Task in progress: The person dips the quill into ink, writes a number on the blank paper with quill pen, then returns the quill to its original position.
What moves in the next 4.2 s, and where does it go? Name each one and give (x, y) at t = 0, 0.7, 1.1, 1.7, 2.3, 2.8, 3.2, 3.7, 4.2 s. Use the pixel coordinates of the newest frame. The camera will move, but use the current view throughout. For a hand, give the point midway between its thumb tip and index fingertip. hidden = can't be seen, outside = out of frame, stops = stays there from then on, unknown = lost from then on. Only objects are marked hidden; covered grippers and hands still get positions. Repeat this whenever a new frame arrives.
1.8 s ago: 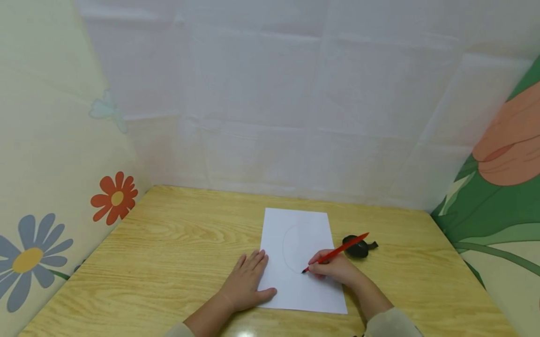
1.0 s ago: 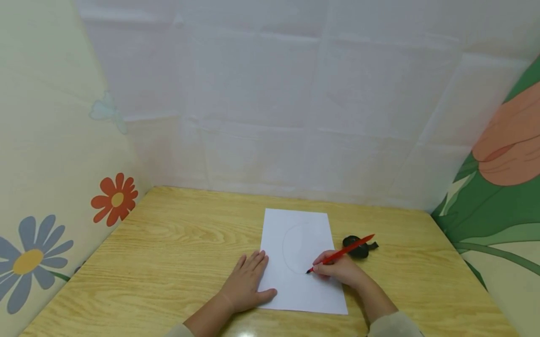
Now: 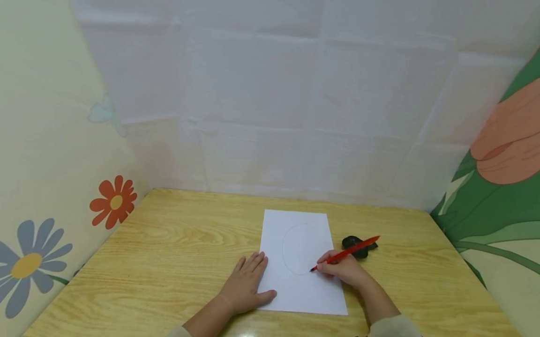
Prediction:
right hand: (308, 264) (310, 262) (311, 261) (312, 259) (312, 256) (312, 254) (311, 252) stops

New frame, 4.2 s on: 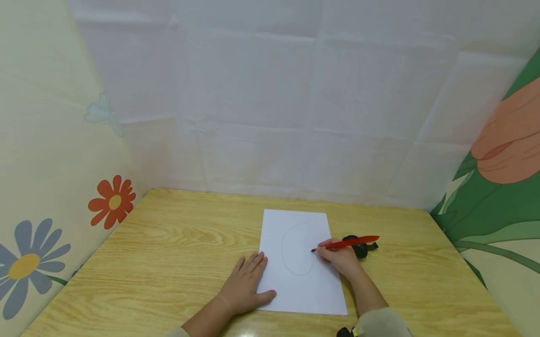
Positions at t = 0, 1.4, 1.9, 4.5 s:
red feather quill pen: (345, 243) (339, 239) (337, 237) (326, 234)
right hand: (309, 248) (304, 244) (302, 243) (292, 240)

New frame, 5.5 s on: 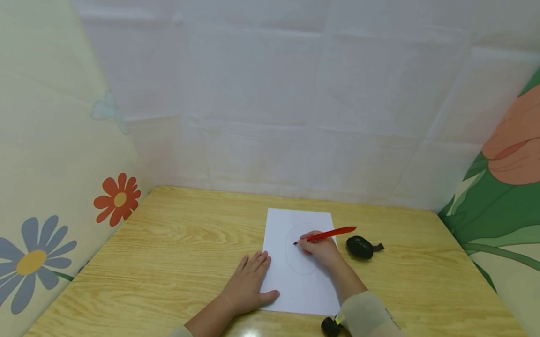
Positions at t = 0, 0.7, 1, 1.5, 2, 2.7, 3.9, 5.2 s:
red feather quill pen: (326, 235) (323, 235) (322, 235) (321, 236) (319, 237) (318, 238) (335, 239) (370, 247)
right hand: (290, 241) (288, 241) (287, 242) (286, 242) (284, 244) (283, 245) (295, 242) (326, 241)

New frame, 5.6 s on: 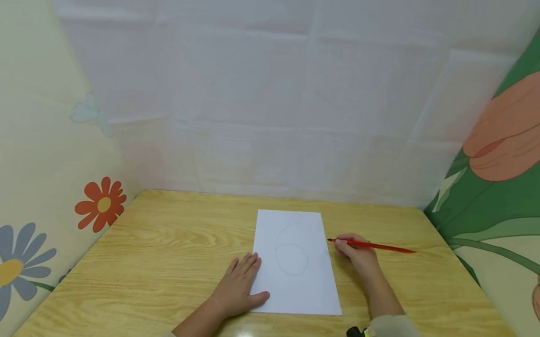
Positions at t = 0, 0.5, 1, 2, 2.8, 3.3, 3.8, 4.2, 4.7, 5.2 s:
red feather quill pen: (370, 245) (385, 247) (394, 249) (395, 259) (390, 265) (387, 272) (374, 280) (373, 281) stops
right hand: (326, 239) (340, 238) (348, 236) (354, 244) (357, 246) (358, 253) (359, 257) (360, 257) (358, 256) (364, 242)

